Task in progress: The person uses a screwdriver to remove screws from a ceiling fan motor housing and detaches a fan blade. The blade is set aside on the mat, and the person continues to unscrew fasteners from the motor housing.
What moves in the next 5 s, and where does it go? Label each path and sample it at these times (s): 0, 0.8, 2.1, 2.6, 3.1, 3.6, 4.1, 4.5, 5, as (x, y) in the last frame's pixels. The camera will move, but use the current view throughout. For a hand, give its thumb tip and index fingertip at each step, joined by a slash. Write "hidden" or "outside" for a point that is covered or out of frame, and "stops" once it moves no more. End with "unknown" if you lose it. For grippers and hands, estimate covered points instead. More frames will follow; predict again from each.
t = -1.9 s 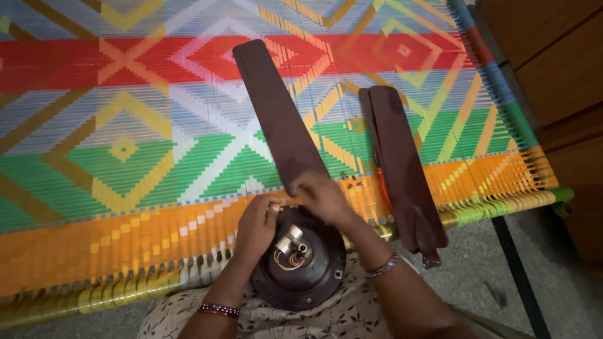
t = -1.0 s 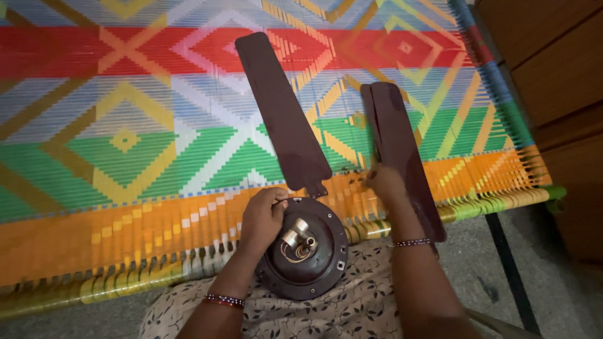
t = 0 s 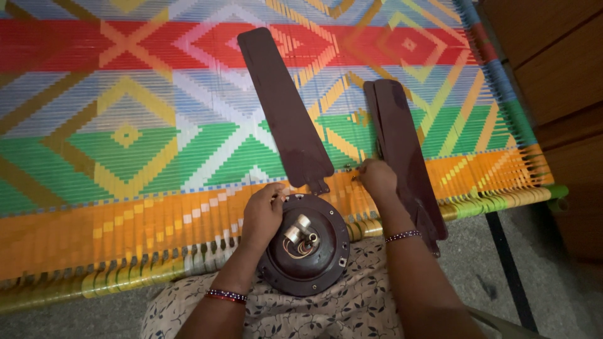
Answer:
black-handled screwdriver: hidden hidden hidden hidden hidden hidden (400, 194) (387, 197) hidden

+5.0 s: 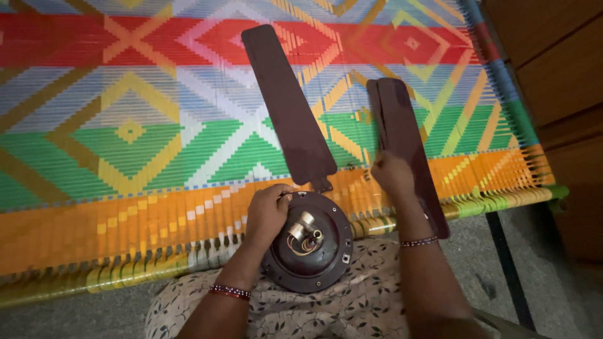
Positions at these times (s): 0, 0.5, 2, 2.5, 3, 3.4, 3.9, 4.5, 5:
black-handled screwdriver: hidden hidden hidden (418, 196) (389, 180) (406, 187) (412, 184) (414, 187) (383, 195)
right hand: (373, 168)/(376, 164) (372, 170)/(374, 169) (379, 157)/(379, 156) (373, 170)/(372, 166) (355, 164)/(353, 163) (368, 156)/(365, 151) (371, 163)/(369, 161) (372, 166)/(367, 164) (332, 183)/(339, 183)

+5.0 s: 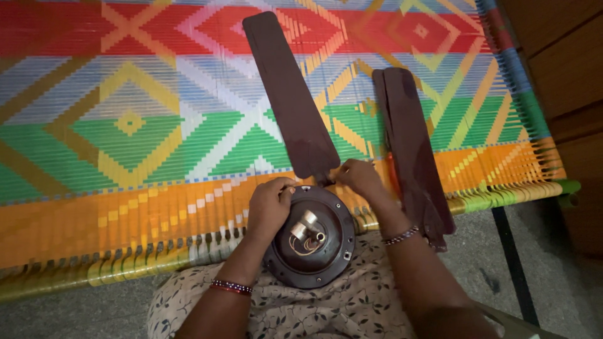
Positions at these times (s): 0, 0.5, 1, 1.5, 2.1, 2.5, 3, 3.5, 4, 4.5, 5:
round dark brown fan motor housing: (309, 236) (309, 237) (309, 236) (308, 234) (309, 232) (308, 234) (308, 236) (306, 234) (310, 231) (306, 230) (303, 197)
dark brown fan blade: (291, 96) (292, 94) (321, 83) (433, 134) (420, 137) (416, 137) (415, 141) (417, 147) stops
black-handled screwdriver: (386, 188) (354, 196) (368, 176) (443, 230) (455, 249) (437, 243) (411, 234) (380, 223) hidden hidden hidden
left hand: (292, 187)/(293, 181) (291, 187)/(293, 182) (291, 188)/(294, 182) (290, 188)/(292, 183) (288, 187)/(291, 182) (288, 188)/(291, 182) (289, 189)/(292, 183) (282, 192)/(288, 183) (280, 195)/(284, 185) (269, 209)/(265, 211) (265, 182)/(262, 173)
right hand: (334, 175)/(342, 175) (326, 165)/(328, 173) (372, 139)/(371, 147) (460, 182)/(455, 190) (442, 203)/(443, 218) (433, 207)/(437, 213) (438, 203)/(452, 204) (346, 191)/(347, 182) (330, 193)/(337, 197) (330, 196)/(337, 204) (333, 173)/(336, 185)

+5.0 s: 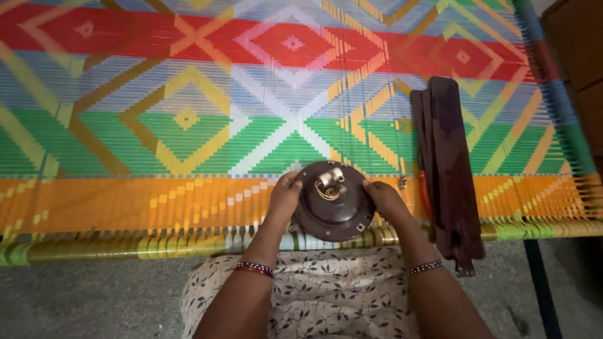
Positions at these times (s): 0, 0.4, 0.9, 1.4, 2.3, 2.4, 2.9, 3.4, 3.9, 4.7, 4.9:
round dark brown fan motor housing: (333, 201) (330, 193) (327, 187) stops
black-handled screwdriver: hidden hidden hidden (382, 171) (373, 189) (357, 199) (350, 213) (350, 215) (348, 216) (346, 218) (345, 224)
left hand: (299, 182)/(297, 174) (295, 176)/(290, 160) (307, 173)/(300, 154) (336, 191)/(335, 168) (315, 184)/(340, 172) (314, 183)/(340, 172) (319, 184)/(339, 170) stops
right hand: (365, 181)/(365, 193) (364, 180)/(363, 191) (366, 179)/(374, 182) (393, 167)/(402, 156) (375, 205)/(372, 190) (365, 210)/(353, 201) (349, 216)/(348, 213) (351, 220)/(349, 213) (350, 218)/(347, 211) (347, 218)/(336, 217) (344, 220)/(334, 219)

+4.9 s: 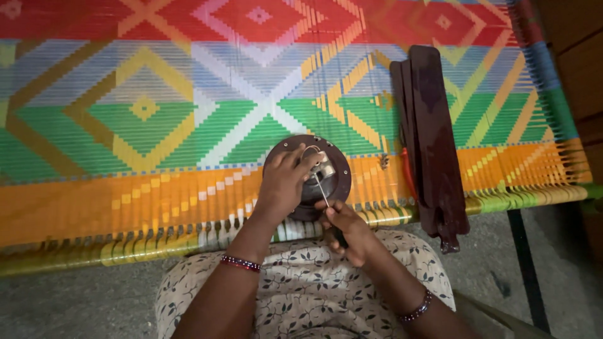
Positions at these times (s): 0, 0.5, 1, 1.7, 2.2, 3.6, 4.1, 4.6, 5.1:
black-handled screwdriver: (331, 213) (333, 204) (338, 203) (333, 206) (336, 204) (334, 207) (334, 212) (331, 207) (329, 213)
left hand: (301, 174)/(320, 154) (300, 174)/(320, 155) (300, 173)/(319, 158) (302, 173)/(320, 158) (303, 174)/(320, 158) (306, 173)/(321, 158) (326, 196)/(320, 206) (333, 198)/(321, 205) (328, 198)/(324, 202)
right hand: (330, 209)/(320, 208) (329, 209)/(330, 192) (340, 204)/(334, 201) (331, 210)/(331, 210) (337, 208)/(329, 207) (333, 215)/(332, 203) (337, 212)/(329, 208) (329, 219)/(330, 210) (333, 223)/(323, 214)

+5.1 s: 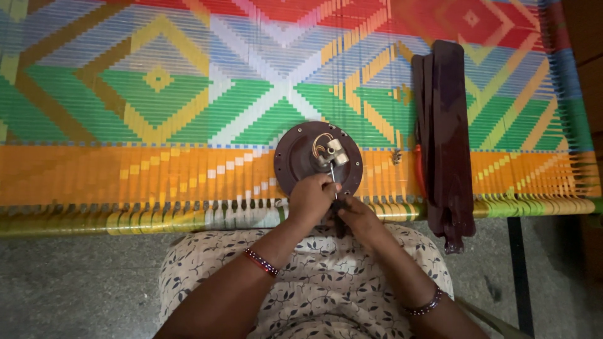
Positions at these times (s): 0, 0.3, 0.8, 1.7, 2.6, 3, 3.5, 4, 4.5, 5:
black-handled screwdriver: (337, 200) (337, 201) (337, 200) (345, 202) (352, 188) (354, 190) stops
left hand: (339, 184)/(334, 188) (338, 185)/(333, 188) (337, 184)/(333, 187) (314, 160)/(332, 140) (311, 159)/(330, 145) (314, 159)/(330, 146) (318, 159)/(331, 145) stops
right hand: (340, 210)/(330, 200) (340, 210)/(329, 205) (341, 209)/(327, 201) (348, 206)/(337, 199) (361, 192)/(353, 188) (354, 197)/(352, 189) (349, 199)/(353, 190) (353, 194)/(352, 186) stops

